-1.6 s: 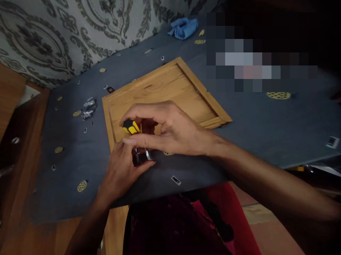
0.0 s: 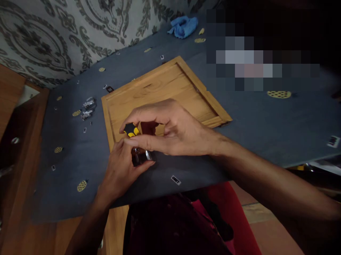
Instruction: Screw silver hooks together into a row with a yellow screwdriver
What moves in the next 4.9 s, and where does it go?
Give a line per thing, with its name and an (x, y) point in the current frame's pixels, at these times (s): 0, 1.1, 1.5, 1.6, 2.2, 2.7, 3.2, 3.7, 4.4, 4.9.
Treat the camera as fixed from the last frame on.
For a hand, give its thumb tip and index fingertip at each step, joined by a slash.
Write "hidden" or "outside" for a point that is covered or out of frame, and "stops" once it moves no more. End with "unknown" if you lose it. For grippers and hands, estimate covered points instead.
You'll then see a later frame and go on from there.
yellow and black screwdriver: (134, 132) (136, 127) (131, 131) (132, 133) (135, 127) (133, 131) (134, 133) (137, 126) (130, 133) (140, 122)
right hand: (124, 141)/(133, 143) (120, 134)/(144, 136) (127, 137)/(123, 137) (124, 140)/(135, 138) (121, 131)/(147, 133) (124, 136)/(129, 136) (120, 137)/(146, 138) (119, 134)/(146, 134) (125, 139)/(125, 139) (121, 128)/(150, 132)

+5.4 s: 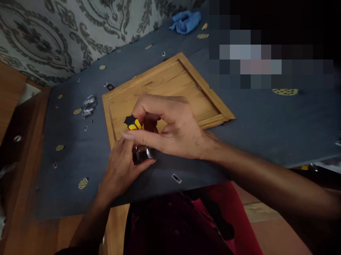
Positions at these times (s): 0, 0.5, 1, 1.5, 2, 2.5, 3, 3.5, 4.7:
yellow and black screwdriver: (135, 127) (133, 130) (131, 130) (141, 115) (131, 118) (134, 112) (135, 124) (135, 124) (137, 126)
left hand: (152, 155)/(141, 138) (150, 155)/(141, 145) (151, 155)/(140, 143) (152, 157)/(144, 143) (154, 159)/(144, 137) (151, 161)/(140, 136) (155, 158)/(141, 137) stops
right hand: (118, 133)/(149, 133) (121, 136)/(142, 135) (123, 138)/(137, 135) (120, 113)/(157, 114) (123, 111)/(143, 109) (126, 102)/(149, 98) (122, 119)/(143, 112) (123, 120)/(142, 112) (131, 125)/(128, 113)

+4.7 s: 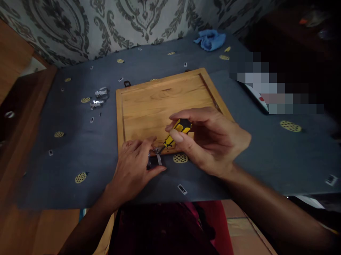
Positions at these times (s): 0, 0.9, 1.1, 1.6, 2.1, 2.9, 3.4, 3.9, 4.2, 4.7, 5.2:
yellow and black screwdriver: (174, 136) (167, 136) (169, 138) (189, 127) (175, 133) (166, 142) (177, 132) (170, 135) (167, 141) (196, 130) (175, 134)
left hand: (162, 164)/(157, 142) (161, 162)/(155, 149) (161, 161)/(154, 145) (161, 162)/(157, 142) (163, 161)/(155, 146) (162, 160)/(152, 148) (163, 161)/(155, 147) (161, 161)/(154, 150) (161, 161)/(151, 150) (162, 161)/(155, 144) (162, 161)/(154, 148)
right hand: (165, 133)/(168, 120) (161, 142)/(153, 129) (156, 149)/(167, 141) (178, 126)/(195, 130) (164, 137)/(176, 137) (159, 150)/(174, 148) (170, 137)/(183, 142) (163, 142)/(172, 143) (160, 149)/(167, 150) (176, 131)/(197, 143) (164, 135)/(179, 144)

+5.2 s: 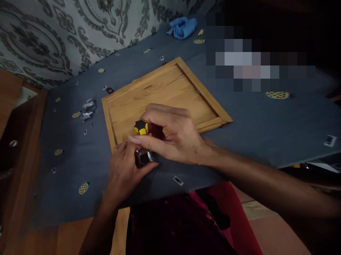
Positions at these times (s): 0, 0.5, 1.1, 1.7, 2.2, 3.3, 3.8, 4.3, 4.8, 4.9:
yellow and black screwdriver: (141, 130) (142, 132) (133, 140) (134, 141) (142, 124) (134, 140) (140, 124) (137, 130) (136, 133) (135, 132)
right hand: (128, 134)/(150, 139) (129, 136)/(151, 141) (131, 150)/(133, 150) (127, 149)/(143, 146) (130, 133)/(153, 135) (129, 146)/(140, 146) (134, 131)/(148, 137) (132, 136)/(146, 140) (130, 141)/(150, 144) (130, 140)/(150, 143)

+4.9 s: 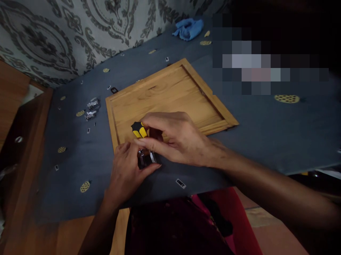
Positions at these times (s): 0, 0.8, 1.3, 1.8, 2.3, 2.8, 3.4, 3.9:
yellow and black screwdriver: (140, 132) (148, 132) (158, 116) (165, 122) (159, 129) (159, 132) (164, 127) (162, 133)
left hand: (158, 160)/(145, 151) (158, 160)/(146, 146) (153, 166)/(144, 143) (161, 167)/(147, 143) (159, 164)/(146, 140) (157, 163)/(145, 140) (158, 164)/(144, 138) (153, 163)/(143, 140)
right hand: (134, 141)/(155, 144) (132, 144)/(156, 142) (142, 125)/(158, 124) (158, 125)/(161, 121) (153, 135)/(152, 130) (154, 137)/(151, 131) (159, 133)/(154, 124) (156, 140)/(150, 131)

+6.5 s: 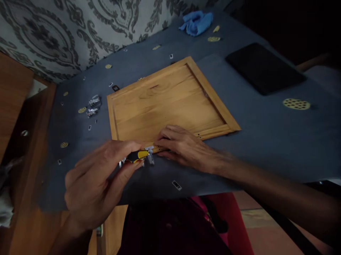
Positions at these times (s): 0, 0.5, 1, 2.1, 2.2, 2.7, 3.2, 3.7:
yellow and black screwdriver: hidden hidden hidden (146, 111) (148, 110) (159, 114) (153, 114) (150, 107)
right hand: (158, 152)/(155, 150) (158, 151)/(154, 149) (162, 141)/(155, 141) (138, 110)/(147, 110) (140, 110)/(150, 111) (147, 114)/(156, 107) (145, 106)/(156, 102) (145, 102)/(161, 88)

